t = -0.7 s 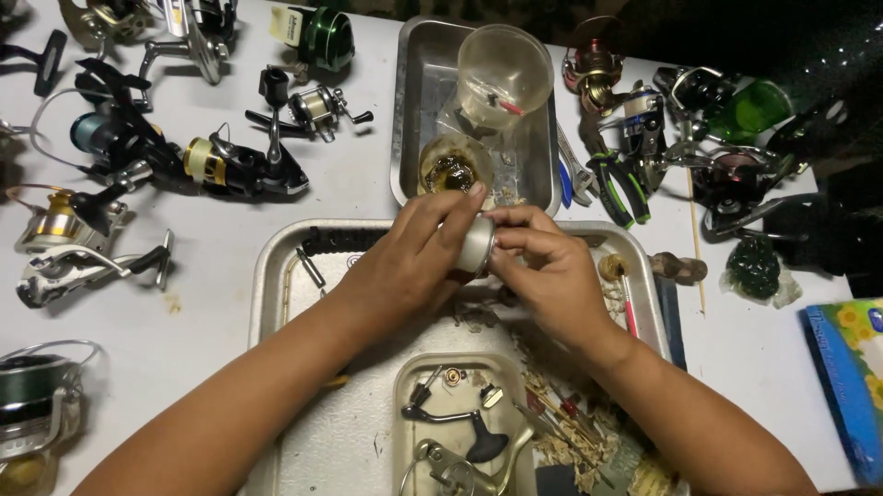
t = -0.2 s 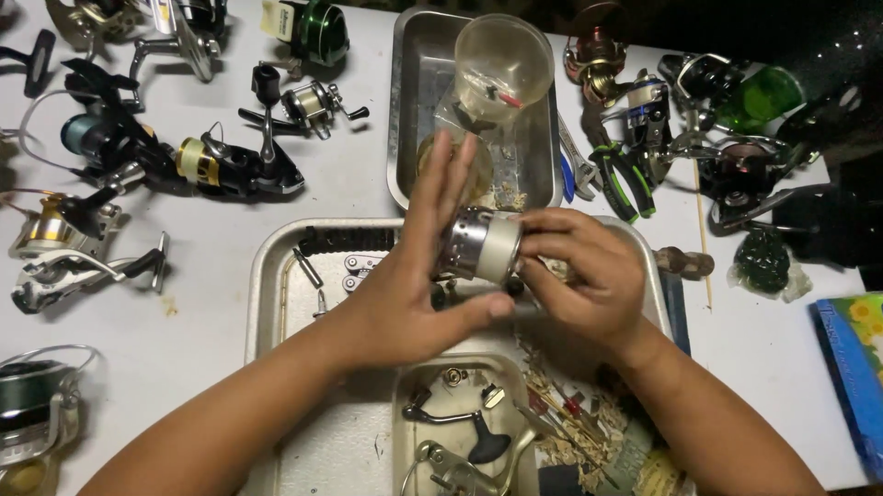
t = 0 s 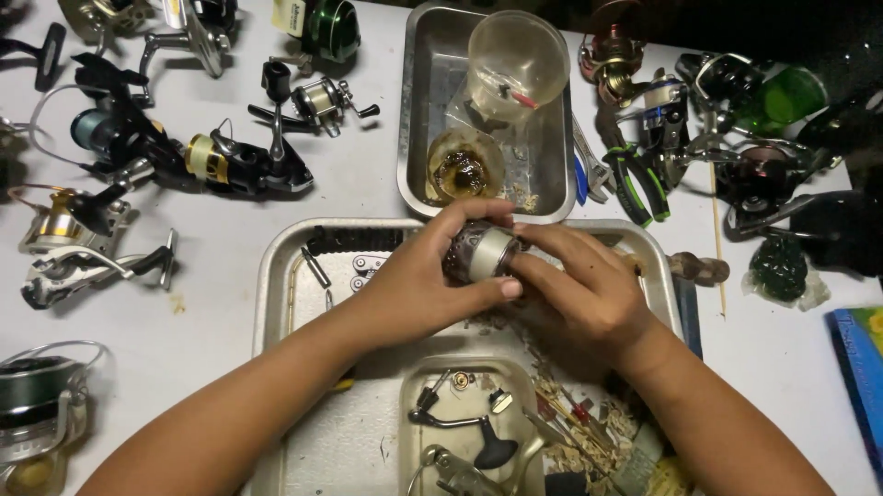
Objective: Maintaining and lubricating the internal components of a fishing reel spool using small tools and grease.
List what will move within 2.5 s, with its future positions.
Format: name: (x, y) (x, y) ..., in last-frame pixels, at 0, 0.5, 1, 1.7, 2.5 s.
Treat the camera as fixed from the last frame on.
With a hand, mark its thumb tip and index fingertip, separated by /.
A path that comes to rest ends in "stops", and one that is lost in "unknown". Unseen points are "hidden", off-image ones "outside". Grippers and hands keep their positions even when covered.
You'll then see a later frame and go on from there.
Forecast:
silver fishing reel spool: (481, 255) (480, 261) (515, 253) (544, 243) (523, 239)
left hand: (518, 292)/(518, 214) (507, 296)/(497, 237) (530, 173)/(537, 207) (557, 236)/(569, 164) (539, 228)/(533, 193)
right hand: (504, 293)/(516, 255) (502, 267)/(499, 255) (537, 252)/(536, 257) (559, 251)/(571, 250) (542, 249)/(541, 244)

